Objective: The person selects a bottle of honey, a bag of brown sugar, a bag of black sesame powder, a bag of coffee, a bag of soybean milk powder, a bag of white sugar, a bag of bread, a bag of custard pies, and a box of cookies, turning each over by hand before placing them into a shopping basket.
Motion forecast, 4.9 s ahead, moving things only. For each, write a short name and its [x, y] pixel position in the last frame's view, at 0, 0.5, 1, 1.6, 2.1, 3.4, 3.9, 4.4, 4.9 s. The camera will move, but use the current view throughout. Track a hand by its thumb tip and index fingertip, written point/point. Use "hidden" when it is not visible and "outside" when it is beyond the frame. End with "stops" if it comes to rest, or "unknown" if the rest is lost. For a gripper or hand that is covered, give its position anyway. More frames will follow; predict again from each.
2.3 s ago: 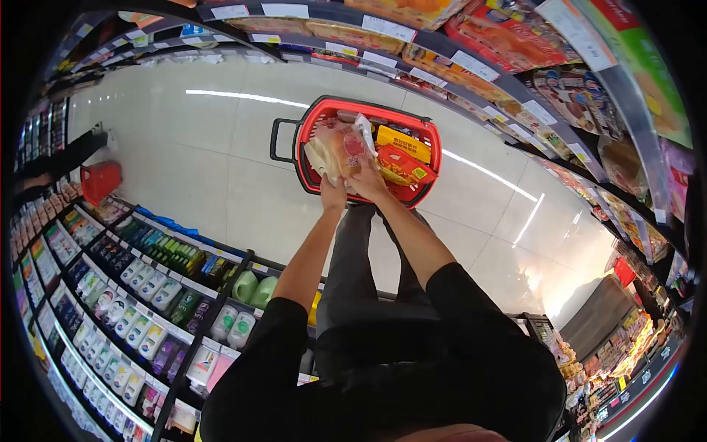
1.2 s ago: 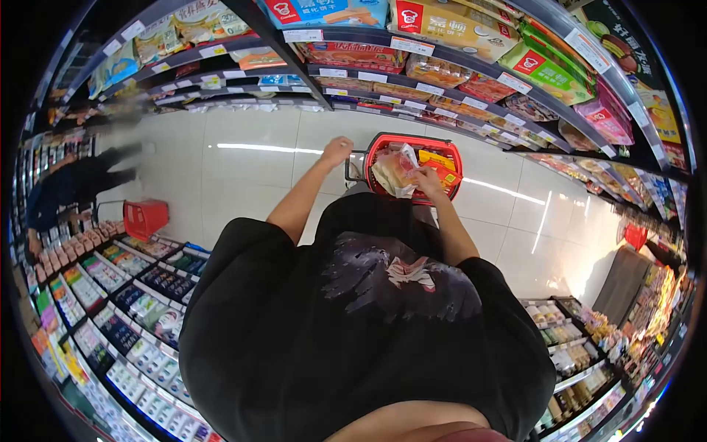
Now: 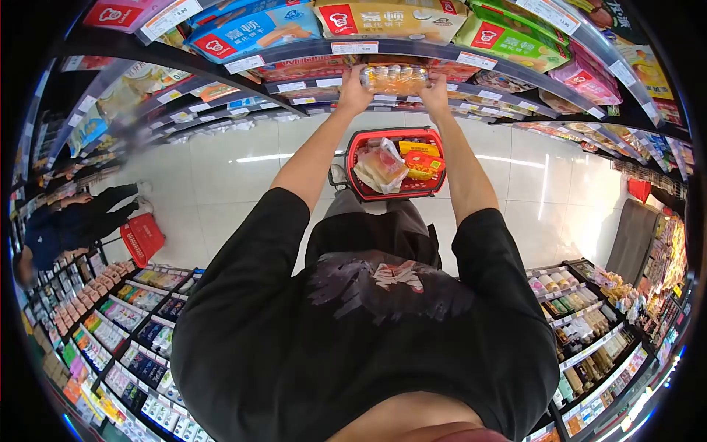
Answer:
orange bag of custard pies: [394, 80] [410, 183] [441, 222] [398, 197] [421, 184] [421, 171] stops
left hand: [373, 89]/[362, 63] [368, 150]/[360, 118] [391, 217]/[384, 155] [427, 190]/[473, 208] [389, 175]/[396, 168] [401, 201]/[395, 196] [337, 213]/[335, 212] [377, 218]/[373, 218] [455, 221]/[449, 222]
right hand: [414, 86]/[428, 73] [450, 209]/[471, 148] [528, 172]/[498, 149] [497, 161]/[461, 129] [461, 173]/[457, 167] [420, 190]/[423, 191] [441, 252]/[440, 256] [477, 262]/[473, 263] [497, 280]/[492, 282]

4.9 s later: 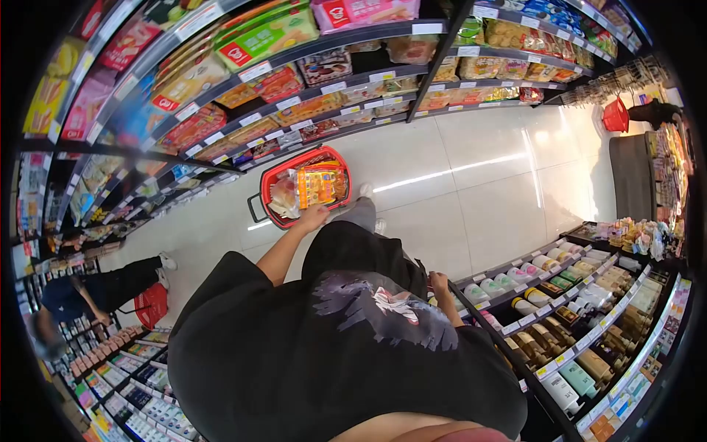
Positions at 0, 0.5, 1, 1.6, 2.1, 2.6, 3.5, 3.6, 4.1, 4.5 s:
blue Oreo cookie box: hidden outside outside outside [535, 13] [508, 8] [444, 141] [435, 155] [358, 180] [305, 186]
left hand: [328, 214]/[326, 218] [354, 186]/[352, 190] [483, 44]/[475, 30] outside [533, 21]/outside [490, 15]/outside [416, 131]/[424, 136] [408, 148]/[416, 153] [352, 176]/[359, 180] [302, 183]/[302, 189]
right hand: [430, 270]/[427, 275] [462, 200]/[461, 205] [501, 61]/[508, 53] [511, 5]/outside [558, 26]/[552, 4] [554, 21]/outside [474, 138]/[461, 125] [463, 150]/[451, 141] [360, 175]/[368, 174] [309, 182]/[316, 179]

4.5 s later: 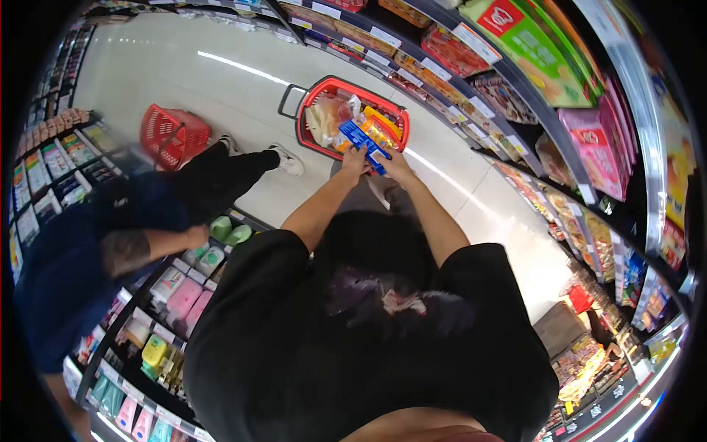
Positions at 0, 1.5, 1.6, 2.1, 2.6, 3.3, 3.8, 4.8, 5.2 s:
red shopping basket: [352, 122] [348, 125] [343, 122] [336, 116] [271, 106] [191, 71] [156, 62] [161, 61] [173, 62]
blue Oreo cookie box: [366, 147] [207, 50] stops
left hand: [367, 146]/[359, 146] [297, 125]/[297, 130] [305, 131]/[305, 136] [376, 153]/[372, 145] [290, 120]/[291, 115] [193, 105]/[194, 101] [135, 77]/[136, 72] [119, 68]/[122, 74] [129, 67]/[130, 73]
right hand: [376, 155]/[381, 153] [377, 100]/[388, 98] [371, 97]/[381, 84] [376, 151]/[378, 141] [269, 117]/[273, 106] [176, 97]/[180, 94] [140, 73]/[141, 69] [190, 79]/[199, 83] [137, 50]/[142, 51]

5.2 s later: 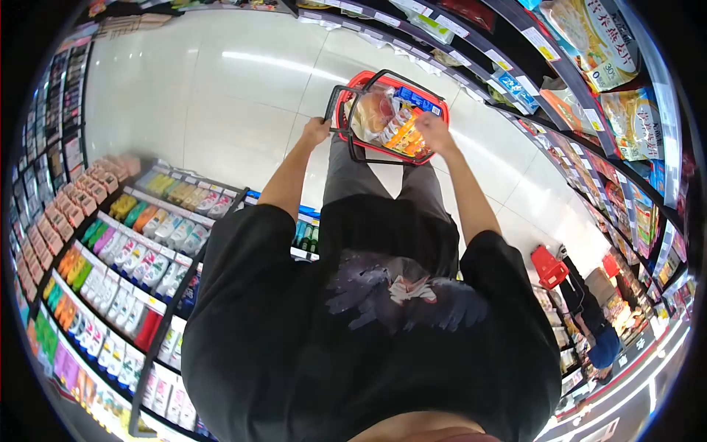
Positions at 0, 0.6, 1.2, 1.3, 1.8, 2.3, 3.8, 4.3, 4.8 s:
orange bag of custard pies: [405, 134] [405, 134] [395, 141] [392, 143] [405, 143] [381, 132] [402, 129] stops
red-orange soybean milk powder bag: hidden [428, 115] [428, 115] [428, 115] [416, 120] [416, 131] [283, 175] [92, 190] [71, 83]
left hand: [330, 119]/[329, 127] [335, 124]/[333, 125] [385, 117]/[371, 108] [387, 119]/[374, 113] [402, 145]/[391, 135] [359, 129]/[360, 132] [300, 211]/[277, 183] [120, 217]/[117, 182] [73, 111]/[81, 87]
right hand: [419, 123]/[421, 124] [426, 157]/[429, 159] [407, 129]/[416, 120] [402, 134]/[413, 122] [420, 124]/[428, 118] [423, 140]/[425, 143] [371, 339]/[330, 301] [140, 211]/[144, 148] [104, 81]/[121, 48]

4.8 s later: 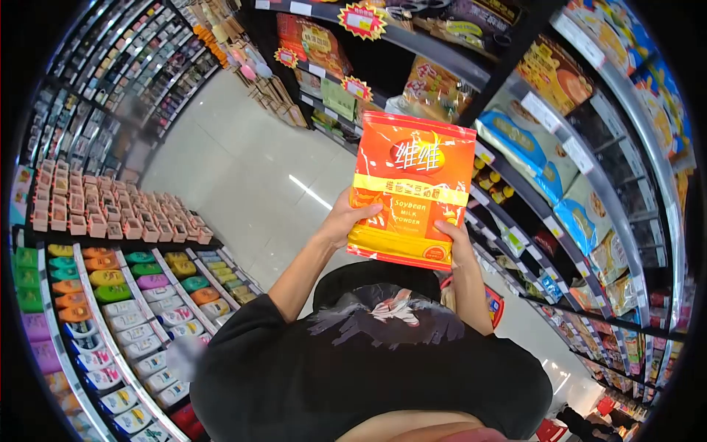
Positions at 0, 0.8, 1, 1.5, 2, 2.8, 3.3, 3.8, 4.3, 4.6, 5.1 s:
red-orange soybean milk powder bag: [411, 190] [330, 47] [320, 31] [319, 7] outside outside outside stops
left hand: [382, 209]/[380, 188] [299, 53]/[306, 48] [288, 38]/[296, 33] [292, 9]/[298, 9] outside outside outside [309, 10]/outside [382, 132]/[391, 115] [407, 210]/[421, 195] [468, 280]/[475, 271]
right hand: [436, 226]/[435, 203] [337, 67]/[349, 58] [324, 50]/[338, 41] outside outside outside outside [313, 17]/outside [386, 226]/[426, 231] [414, 262]/[451, 263] [457, 316]/[480, 311]

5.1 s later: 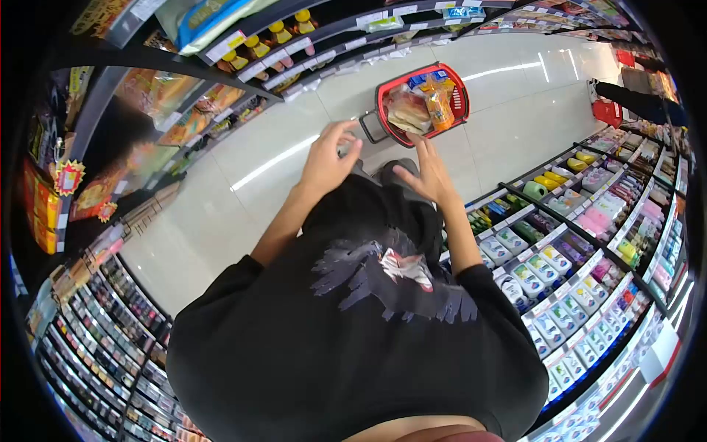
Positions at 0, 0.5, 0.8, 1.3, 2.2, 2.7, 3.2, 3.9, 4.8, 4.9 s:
clear bag of bread: [407, 109] [407, 109] [406, 111] [403, 118] [403, 116] [392, 105] [392, 105] [392, 105] hidden hidden
brown and yellow coffee bag: hidden [440, 88] [440, 88] [440, 88] [440, 88] [436, 92] [435, 91] [464, 91] [418, 148] [393, 166]
left hand: [359, 142]/[355, 124] [391, 130]/[388, 131] [406, 144]/[405, 146] [402, 131]/[401, 134] [404, 116]/[386, 122] [425, 119]/[407, 108] [425, 117]/[409, 107] [427, 88]/[417, 89] [384, 167]/[397, 135] [348, 229]/[353, 168]
right hand: [399, 169]/[414, 135] [441, 145]/[443, 134] [420, 118]/[418, 107] [410, 114]/[411, 103] [436, 90]/[442, 92] [433, 96]/[443, 93] [432, 91]/[430, 93] [471, 101]/[470, 101] [462, 144]/[438, 134] [435, 154]/[417, 139]

